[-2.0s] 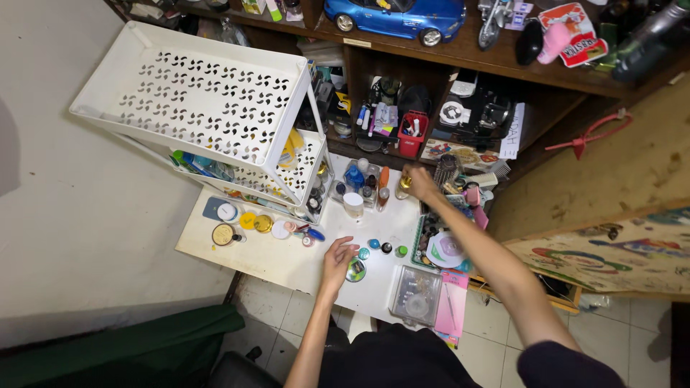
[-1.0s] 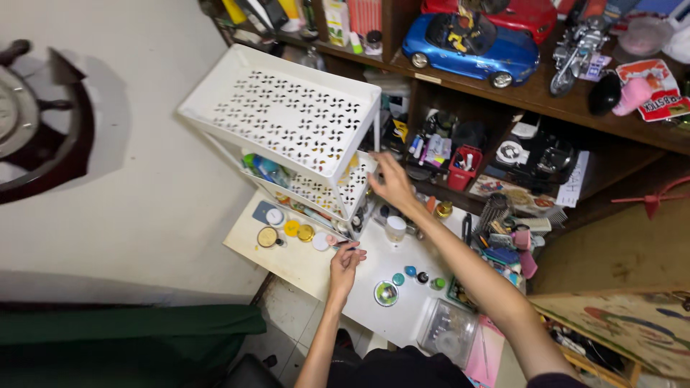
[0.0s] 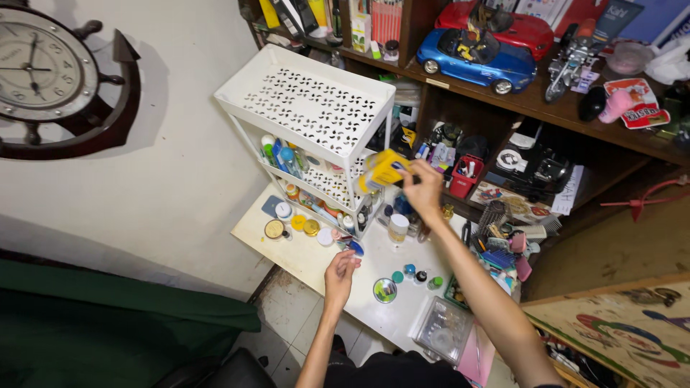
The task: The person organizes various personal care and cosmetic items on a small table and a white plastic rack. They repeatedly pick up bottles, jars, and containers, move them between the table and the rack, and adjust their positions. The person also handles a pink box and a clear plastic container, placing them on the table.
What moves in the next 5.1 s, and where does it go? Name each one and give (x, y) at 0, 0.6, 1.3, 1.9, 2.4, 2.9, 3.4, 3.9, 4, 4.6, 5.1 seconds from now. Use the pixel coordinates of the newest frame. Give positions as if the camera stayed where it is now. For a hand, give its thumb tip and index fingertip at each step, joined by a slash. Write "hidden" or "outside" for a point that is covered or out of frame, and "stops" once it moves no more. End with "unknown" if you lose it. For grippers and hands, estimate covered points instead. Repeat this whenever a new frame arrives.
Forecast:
yellow Vaseline tube: (374, 172) (410, 230) (292, 242) (219, 219) (238, 215) (243, 213) (248, 207) stops
yellow Vaseline tube: (386, 169) (424, 249) (350, 247) (256, 207) (254, 203) (256, 205) (261, 200) stops
pink pump bottle with black top: (335, 167) (335, 167) (335, 167) (335, 167) (335, 167) (335, 167) (335, 167) (344, 155) (342, 153) (315, 209) (359, 264)
left hand: (353, 260)/(354, 254) (404, 251)/(405, 234) (294, 252)/(292, 235) (225, 224)/(222, 215) (238, 218)/(241, 210) (241, 214)/(245, 206) (224, 228)/(221, 209) (219, 194)/(213, 182) (225, 190)/(221, 178) (288, 208)/(298, 186) (331, 254)/(350, 239)
right hand: (402, 171)/(408, 169) (443, 232)/(442, 226) (351, 226)/(357, 228) (241, 198)/(246, 196) (246, 197)/(247, 197) (248, 194)/(250, 204) (268, 191)/(270, 181) (329, 140)/(339, 133) (325, 145)/(339, 136) (300, 187)/(310, 182) (368, 235)/(374, 229)

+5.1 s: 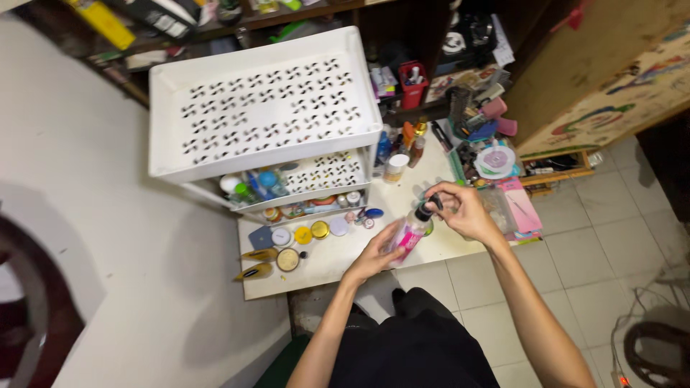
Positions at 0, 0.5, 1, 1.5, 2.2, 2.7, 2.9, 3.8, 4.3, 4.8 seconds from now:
pink pump bottle with black top: (410, 235) (447, 149) (420, 145) stops
light blue bottle: (270, 183) (270, 183) (270, 183) (270, 183) (258, 181) (329, 224) (383, 223) (444, 206) stops
left hand: (403, 250)/(400, 223) (418, 207)/(408, 193) (411, 203)/(402, 194) (355, 222)/(349, 214) (273, 259)/(268, 250) (323, 258)/(313, 232) (377, 254)/(371, 228) (417, 234)/(413, 226) (387, 231)/(382, 219) (284, 266)/(277, 255)
right hand: (427, 208)/(426, 198) (464, 132)/(454, 126) (441, 136)/(425, 128) (389, 200)/(382, 192) (251, 200)/(245, 176) (333, 220)/(320, 198) (396, 221)/(390, 203) (454, 208)/(448, 197) (420, 211)/(420, 193) (249, 206)/(256, 191)

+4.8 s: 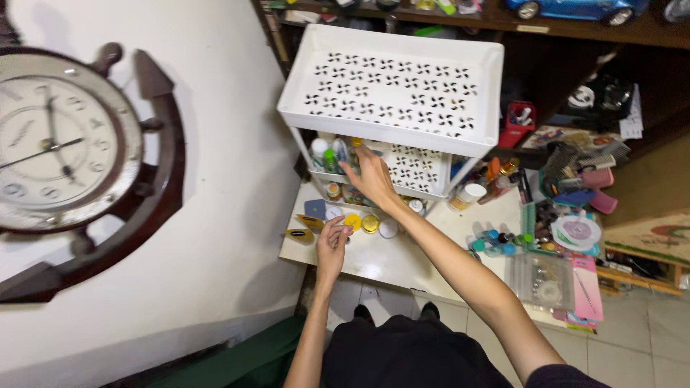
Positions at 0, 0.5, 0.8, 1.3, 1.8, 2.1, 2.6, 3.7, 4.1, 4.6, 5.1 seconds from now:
blue face wash tube: (346, 157) (378, 185) (437, 235) (430, 252) (355, 229) (346, 232) (341, 234) (350, 232) stops
yellow-capped bottle with green label: (357, 145) (357, 145) (357, 145) (357, 145) (357, 145) (357, 145) (357, 145) (356, 156) (371, 184) (453, 249) (536, 206)
left hand: (346, 230)/(343, 219) (353, 224)/(343, 204) (435, 249)/(438, 236) (409, 288)/(404, 273) (344, 278)/(339, 268) (331, 279)/(327, 269) (332, 271)/(329, 262) (332, 240)/(329, 230) (347, 222)/(338, 200) (444, 262)/(443, 240) (485, 254)/(484, 241)
right hand: (344, 165)/(355, 155) (388, 178)/(391, 179) (464, 222)/(461, 221) (446, 247)/(445, 243) (359, 227)/(354, 224) (348, 232)/(345, 231) (342, 234)/(340, 232) (347, 154)/(355, 148) (375, 171)/(378, 157) (475, 232)/(475, 220) (557, 205)/(552, 194)

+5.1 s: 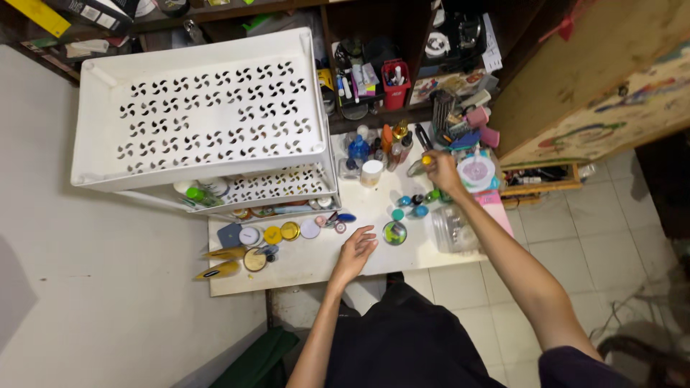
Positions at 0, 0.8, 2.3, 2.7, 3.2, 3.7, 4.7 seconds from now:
yellow-capped bottle with green label: (419, 166) (396, 163) (401, 169) stops
small green-capped bottle: (199, 196) (199, 196) (335, 274) (442, 224) (427, 216) stops
white roll-on deodorant: (216, 185) (216, 185) (216, 185) (216, 185) (216, 185) (216, 185) (206, 200)
left hand: (376, 243)/(373, 229) (351, 238)/(346, 225) (316, 294)/(315, 270) (365, 276)/(364, 261) (384, 260)/(381, 248) (332, 253)/(323, 236) (204, 304)/(202, 291)
right hand: (430, 163)/(423, 154) (401, 169)/(404, 154) (342, 275)/(343, 267) (444, 227)/(447, 215) (430, 218)/(429, 207) (378, 243)/(381, 233) (187, 216)/(182, 202)

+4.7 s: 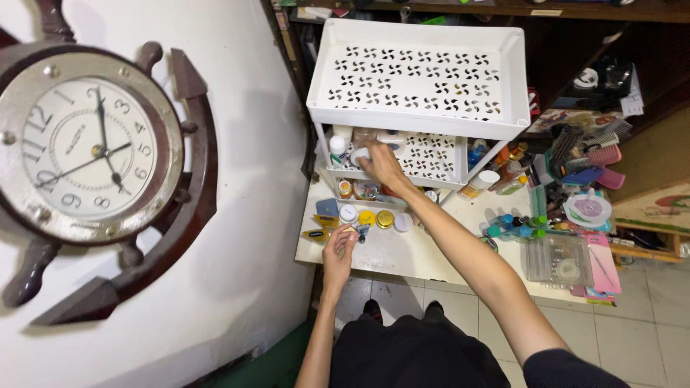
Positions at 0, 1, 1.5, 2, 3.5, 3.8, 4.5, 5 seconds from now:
white roll-on deodorant: (360, 156) (534, 259) (524, 254) (511, 249) stops
white Nivea roll-on deodorant: (337, 149) (337, 149) (337, 149) (337, 149) (482, 258) (548, 277) (530, 257) (528, 254)
left hand: (353, 236)/(351, 226) (484, 274)/(482, 262) (488, 271)/(484, 260) (421, 232)/(414, 216) (475, 257)/(478, 248) (499, 270)/(494, 247) (488, 268)/(482, 256) (472, 251)/(469, 236)
right hand: (358, 159)/(358, 146) (531, 262)/(541, 252) (524, 261)/(531, 248) (450, 219)/(453, 204) (496, 267)/(500, 248) (543, 282)/(554, 266) (531, 263)/(533, 250) (522, 248)/(532, 235)

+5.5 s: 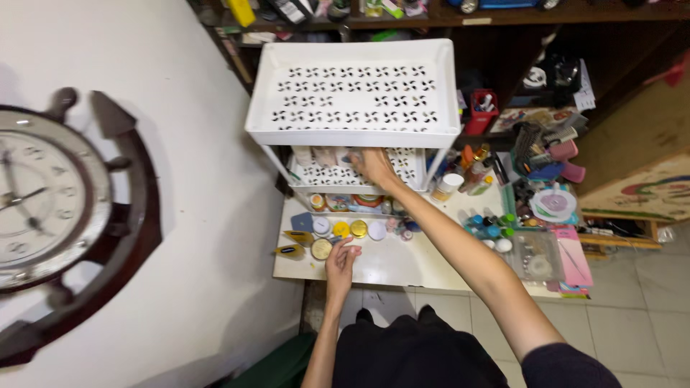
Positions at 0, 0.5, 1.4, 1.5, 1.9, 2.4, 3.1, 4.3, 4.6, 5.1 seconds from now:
square perfume bottle with dark cap: (355, 158) (363, 177) (484, 199) (476, 197) (464, 197) stops
clear pinkish bottle with white cap: (327, 156) (327, 156) hidden hidden hidden hidden (323, 158) (537, 207) (533, 189) (507, 186)
left hand: (353, 249)/(353, 240) (354, 247)/(343, 228) (462, 249)/(458, 234) (462, 248)/(457, 234) (454, 245)/(449, 232) (429, 241)/(424, 227) (330, 238)/(329, 227) (487, 245)/(481, 214) (490, 234)/(481, 212) (474, 231)/(464, 215)
right hand: (352, 158)/(355, 146) (376, 190)/(374, 179) (498, 201)/(496, 185) (489, 198)/(485, 183) (473, 198)/(469, 187) (474, 202)/(479, 189) (321, 153)/(322, 145) (548, 215)/(553, 198) (534, 192)/(535, 176) (505, 191)/(500, 176)

